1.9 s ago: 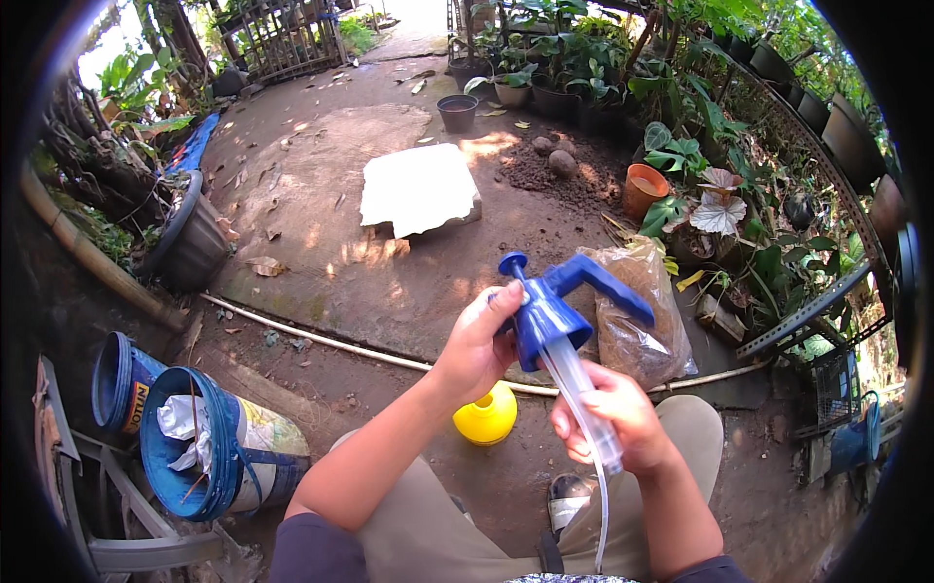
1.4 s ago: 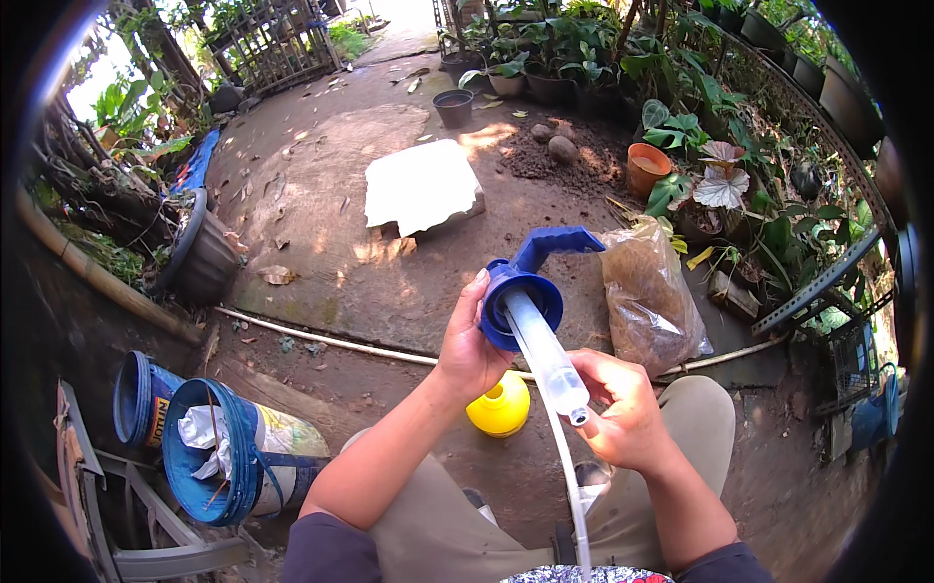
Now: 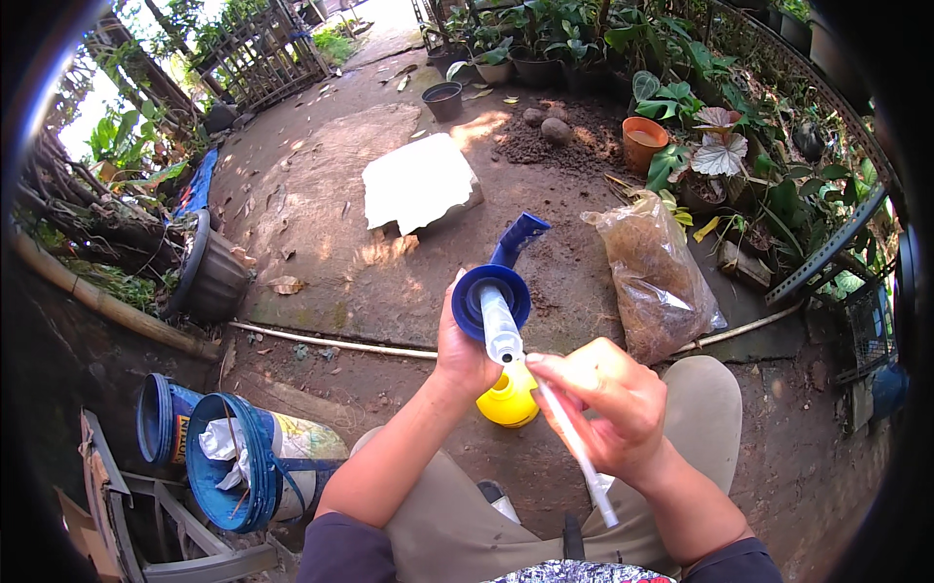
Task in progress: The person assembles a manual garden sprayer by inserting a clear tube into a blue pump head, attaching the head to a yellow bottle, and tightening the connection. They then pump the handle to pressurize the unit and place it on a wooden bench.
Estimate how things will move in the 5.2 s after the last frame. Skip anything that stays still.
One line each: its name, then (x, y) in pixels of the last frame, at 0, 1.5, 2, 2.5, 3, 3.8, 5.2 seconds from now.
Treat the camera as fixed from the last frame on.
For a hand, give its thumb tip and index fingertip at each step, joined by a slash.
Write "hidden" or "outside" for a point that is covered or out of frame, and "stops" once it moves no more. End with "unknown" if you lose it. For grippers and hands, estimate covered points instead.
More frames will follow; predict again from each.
blue sprayer pump head: (492, 300) (426, 274) (440, 278) (463, 282) (491, 297) (503, 318) (480, 305)
thin clear dip tube: (572, 442) (506, 359) (507, 366) (515, 408) (547, 431) (559, 392) (558, 469)
left hand: (458, 277)/(486, 276) (382, 268)/(408, 247) (396, 271)/(424, 249) (400, 263)/(442, 252) (428, 276)/(474, 265) (425, 316)/(458, 295) (406, 288)/(468, 261)
right hand: (538, 397)/(537, 366) (540, 390)/(535, 379) (540, 393)/(537, 384) (527, 421)/(535, 408) (528, 393)/(514, 353) (524, 385)/(513, 341) (551, 397)/(508, 419)

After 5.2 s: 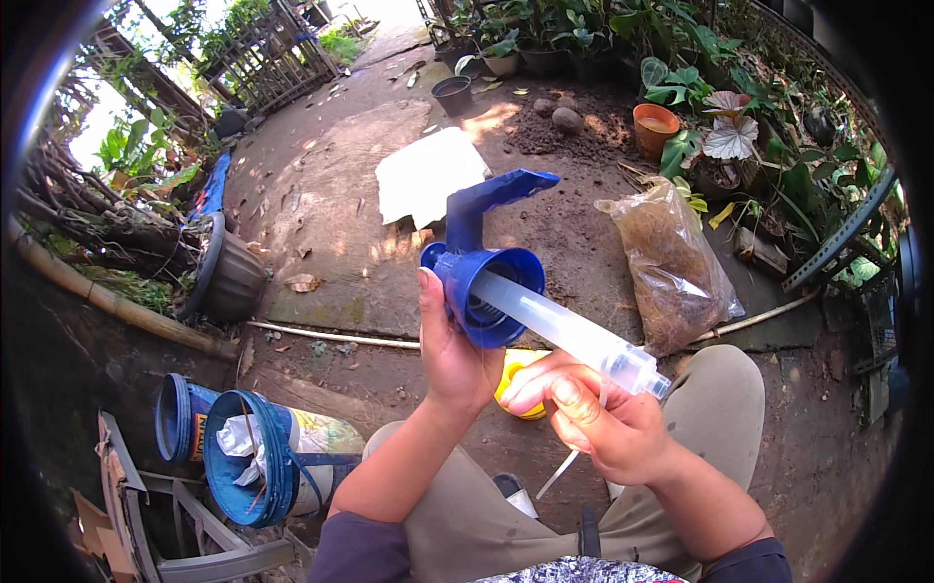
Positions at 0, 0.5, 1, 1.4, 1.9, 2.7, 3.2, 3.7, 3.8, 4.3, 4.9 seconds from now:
blue sprayer pump head: (490, 291) (464, 272) (463, 274) (465, 279) (481, 269) (488, 325) (480, 318) (456, 278) (467, 284) (493, 294) (501, 296)
thin clear dip tube: (571, 458) (588, 445) (607, 383) (622, 373) (677, 333) (643, 377) (632, 378) (521, 343) (541, 342) (492, 315) (504, 313)
left hand: (415, 276)/(477, 248) (405, 272)/(443, 244) (408, 272)/(453, 242) (414, 275)/(459, 241) (416, 260)/(461, 239) (489, 321)/(457, 298) (477, 304)/(443, 296) (419, 269)/(444, 257) (424, 271)/(454, 259) (436, 271)/(479, 262) (442, 267)/(491, 263)
right hand: (563, 383)/(519, 406) (577, 359)/(550, 397) (555, 368)/(570, 365) (557, 367)/(575, 374) (635, 296)/(633, 322) (648, 276)/(625, 306) (638, 276)/(605, 305) (540, 365)/(534, 357) (545, 360)/(537, 345) (559, 358)/(554, 338) (564, 364)/(568, 352)

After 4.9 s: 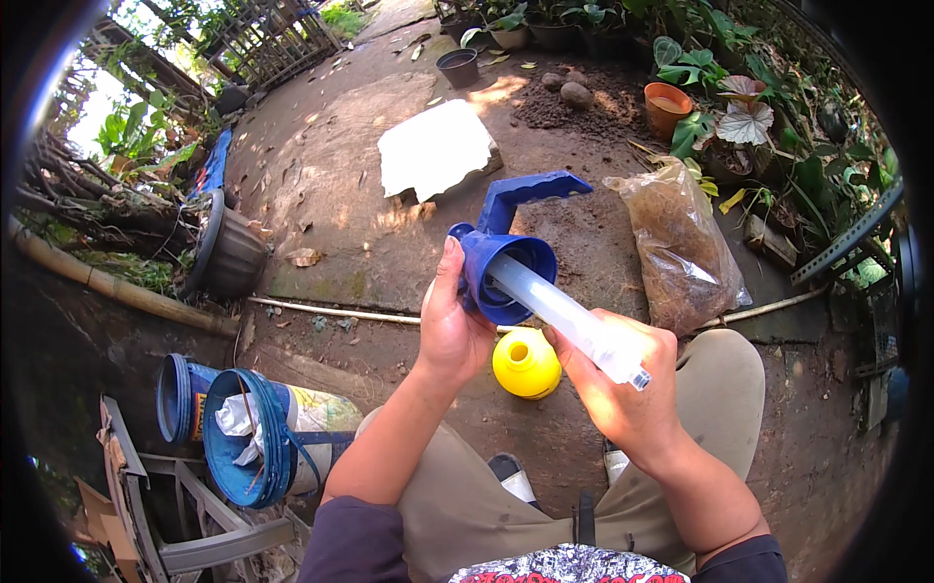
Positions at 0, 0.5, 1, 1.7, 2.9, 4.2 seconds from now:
blue sprayer pump head: (505, 274) (506, 274) (509, 275) (520, 280) (530, 284) (524, 278)
thin clear dip tube: (508, 293) (510, 293) (523, 303) (543, 312) (613, 462) hidden
left hand: (443, 242)/(495, 238) (443, 243)/(495, 238) (443, 244)/(503, 238) (454, 249)/(507, 240) (464, 262)/(519, 246) (449, 266)/(512, 241)
right hand: (570, 350)/(575, 337) (567, 350)/(573, 339) (566, 352)/(569, 337) (572, 341)/(579, 350) (582, 355)/(587, 358) (574, 344)/(589, 349)

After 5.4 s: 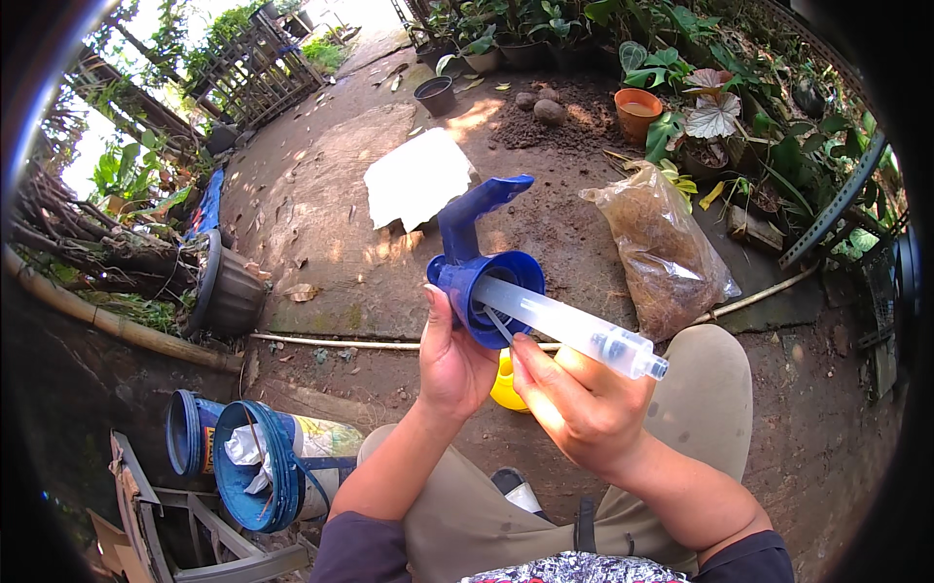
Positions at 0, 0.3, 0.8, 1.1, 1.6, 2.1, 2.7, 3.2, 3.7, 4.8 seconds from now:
blue sprayer pump head: (490, 294) (492, 297) (492, 296) (502, 304) (512, 298) (526, 297) (386, 265) (409, 304) (439, 324) (513, 360)
thin clear dip tube: (501, 328) (505, 328) (512, 324) (575, 451) (557, 432) (538, 426) (489, 311) (477, 340) (458, 368) hidden
left hand: (421, 292)/(475, 267) (422, 293)/(478, 266) (424, 294)/(480, 267) (432, 296)/(493, 265) (449, 299)/(502, 271) (469, 302)/(501, 278) (342, 270)/(343, 278) (391, 308)/(369, 314) (442, 329)/(414, 312) (513, 380)/(512, 349)
right hand: (530, 371)/(526, 347) (531, 366)/(530, 339) (532, 352)/(536, 332) (543, 351)/(542, 333) (540, 350)/(539, 329) (542, 324)/(543, 309) (543, 372)/(550, 345) (501, 350)/(503, 345) (549, 348)/(547, 342) (624, 311)/(628, 273)

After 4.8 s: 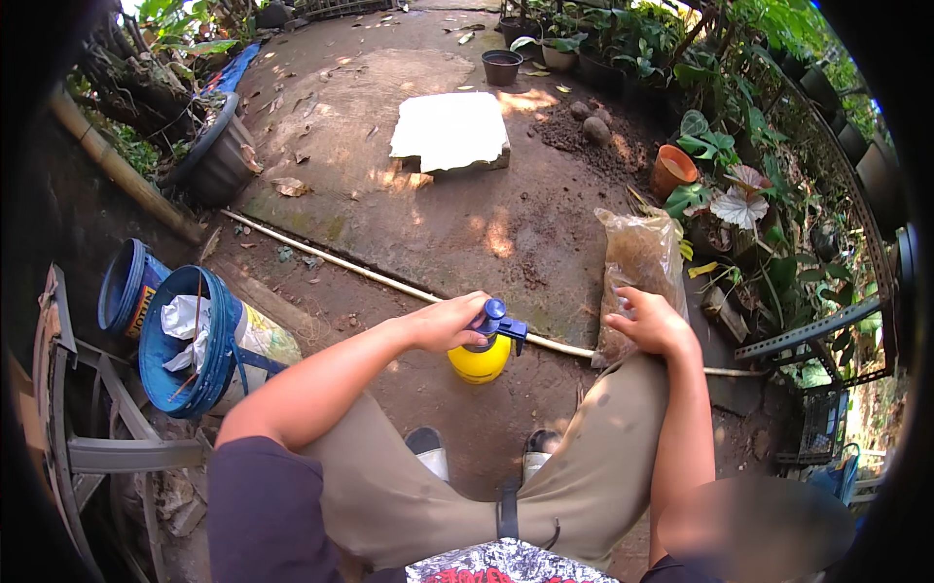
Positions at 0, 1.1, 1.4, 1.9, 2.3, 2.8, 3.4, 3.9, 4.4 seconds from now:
small blue nozzle piece: hidden (449, 323) (431, 300) (410, 292) (407, 309) (412, 318) (428, 314) (445, 310) (447, 323)
left hand: (483, 343)/(493, 315) (471, 350)/(451, 326) (438, 311)/(424, 304) (411, 307)/(403, 295) (402, 325)/(403, 312) (415, 337)/(413, 323) (425, 313)/(427, 317) (449, 316)/(460, 296) (455, 332)/(463, 314)
right hand: (607, 323)/(620, 294) (478, 342)/(495, 320) (515, 319)/(521, 292) (531, 311)/(531, 287) (535, 321)/(523, 280) (512, 353)/(534, 330) (517, 313)/(494, 276) (495, 349)/(484, 309) (489, 355)/(502, 322)

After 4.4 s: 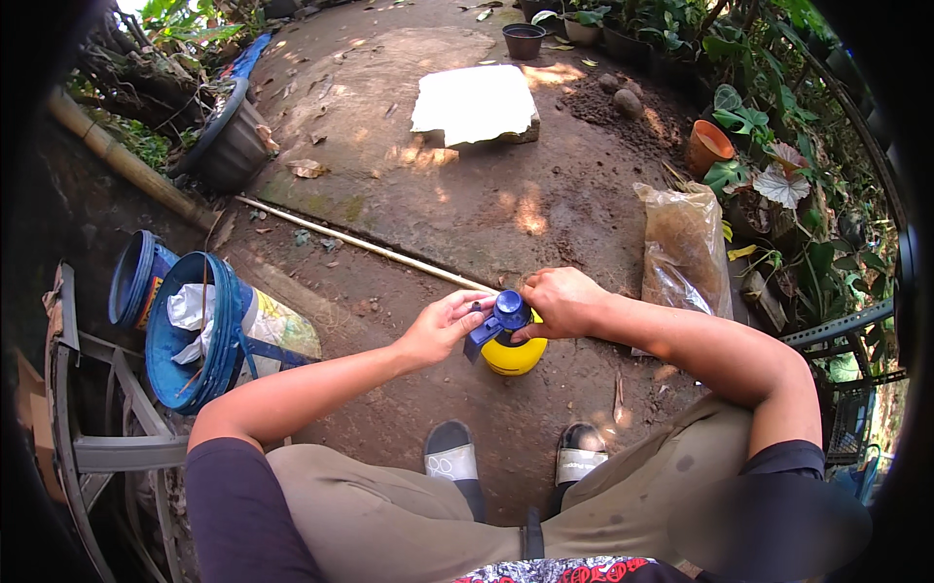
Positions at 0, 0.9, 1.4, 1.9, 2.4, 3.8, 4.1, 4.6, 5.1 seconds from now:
blue sprayer pump head: (505, 319) (529, 340) (542, 369) (540, 377) (515, 333) (522, 353) (537, 364) (537, 364) (538, 372)
small blue nozzle piece: (476, 306) (479, 337) hidden hidden hidden (421, 389) (346, 351) (357, 376) (338, 366)
left hand: (485, 316)/(494, 296) (486, 335)/(493, 327) (489, 388)/(508, 320) (504, 387)/(517, 317) (470, 333)/(497, 304) (420, 402)/(433, 391) (353, 363)/(356, 352) (356, 383)/(360, 378) (336, 375)/(340, 357)
right hand: (523, 341)/(537, 304) (550, 361)/(563, 320) (564, 386)/(568, 346) (562, 395)/(577, 359) (588, 302)/(575, 266) (494, 271)/(555, 314) (481, 318)/(522, 332) (474, 319)/(521, 331) (469, 336)/(515, 341)

